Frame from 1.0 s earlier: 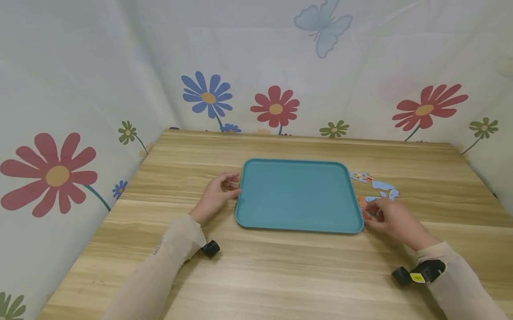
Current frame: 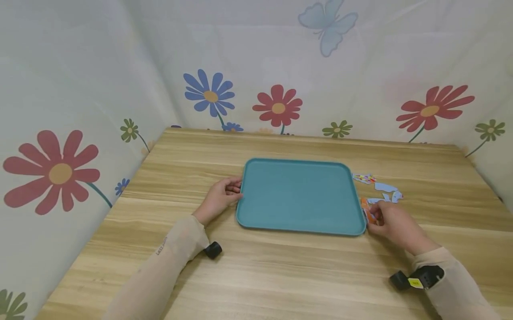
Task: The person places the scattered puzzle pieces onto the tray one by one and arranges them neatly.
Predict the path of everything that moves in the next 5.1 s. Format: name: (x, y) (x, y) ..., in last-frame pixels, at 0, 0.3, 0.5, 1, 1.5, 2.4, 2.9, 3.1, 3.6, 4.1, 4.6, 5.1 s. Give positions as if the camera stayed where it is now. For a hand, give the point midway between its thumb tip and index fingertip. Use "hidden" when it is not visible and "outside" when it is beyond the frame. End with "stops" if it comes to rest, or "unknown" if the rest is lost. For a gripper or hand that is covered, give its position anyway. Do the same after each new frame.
orange puzzle piece: (370, 216) (372, 216) (373, 212) (374, 199) (363, 187) (309, 176) (289, 179) (284, 180) (276, 182) (273, 184) stops
right hand: (361, 218) (364, 219) (366, 215) (365, 201) (355, 188) (304, 178) (283, 180) (279, 181) (270, 183) (269, 186) (268, 185) (271, 179)

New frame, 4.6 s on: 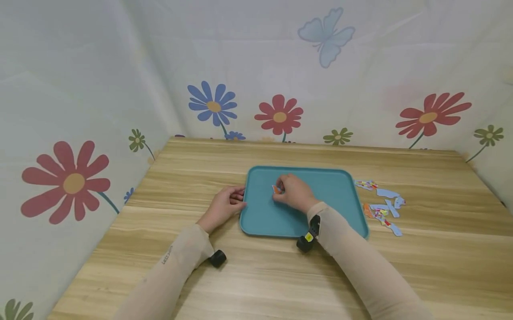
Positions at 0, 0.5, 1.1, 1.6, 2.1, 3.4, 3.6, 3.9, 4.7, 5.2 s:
right hand: (271, 191) (273, 185) (285, 182) (304, 179) (325, 182) (356, 203) (356, 206) stops

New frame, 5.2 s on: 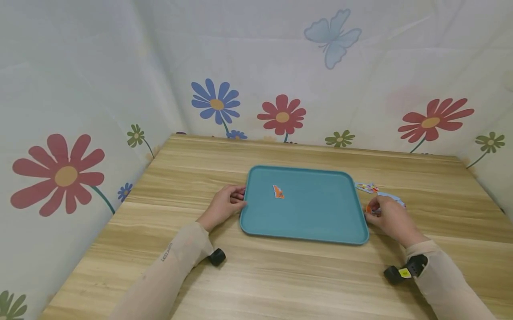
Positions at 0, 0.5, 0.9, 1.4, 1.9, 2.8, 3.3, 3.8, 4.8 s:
orange puzzle piece: (369, 209) (371, 204) (365, 194) (352, 185) (333, 181) (301, 188) (292, 191) (290, 194) (292, 196)
right hand: (359, 210) (361, 204) (355, 196) (343, 187) (325, 182) (293, 190) (286, 193) (283, 193) (289, 188)

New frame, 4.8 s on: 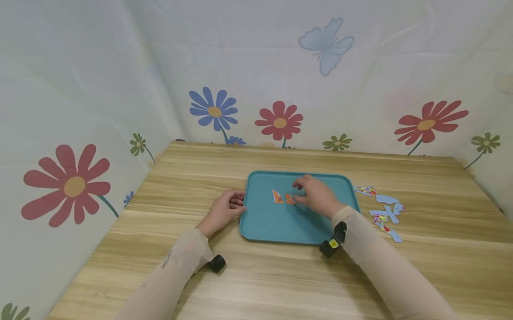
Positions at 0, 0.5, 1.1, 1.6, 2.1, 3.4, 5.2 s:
right hand: (287, 192) (292, 189) (306, 187) (320, 186) (332, 188) (362, 212) (375, 227)

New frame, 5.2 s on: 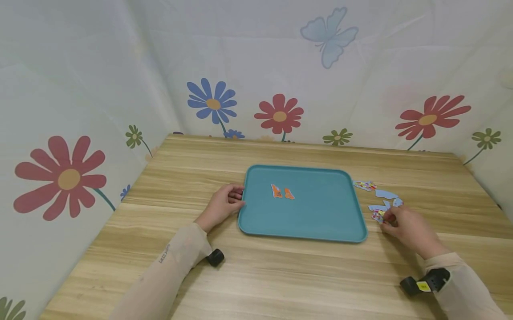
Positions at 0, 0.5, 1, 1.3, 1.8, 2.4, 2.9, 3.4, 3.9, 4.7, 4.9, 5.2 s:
long blue multicolored puzzle piece: (382, 221) (382, 221) (383, 221) (383, 221) (383, 220) (383, 222) (384, 221) (384, 212) (377, 201) (342, 188) (332, 187) (323, 185)
right hand: (374, 223) (374, 223) (375, 224) (374, 223) (373, 223) (374, 223) (374, 222) (374, 213) (365, 202) (334, 190) (325, 188) (316, 187)

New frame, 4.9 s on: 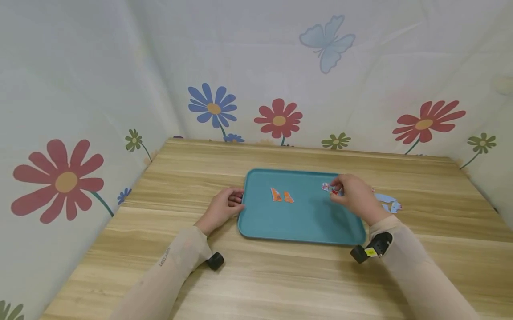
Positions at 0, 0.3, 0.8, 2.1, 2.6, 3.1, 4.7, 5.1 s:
long blue multicolored puzzle piece: (333, 189) (323, 188) (312, 190) (302, 195) stops
right hand: (325, 191) (316, 189) (304, 191) (296, 196) (298, 193) (306, 188) (349, 191) (358, 198)

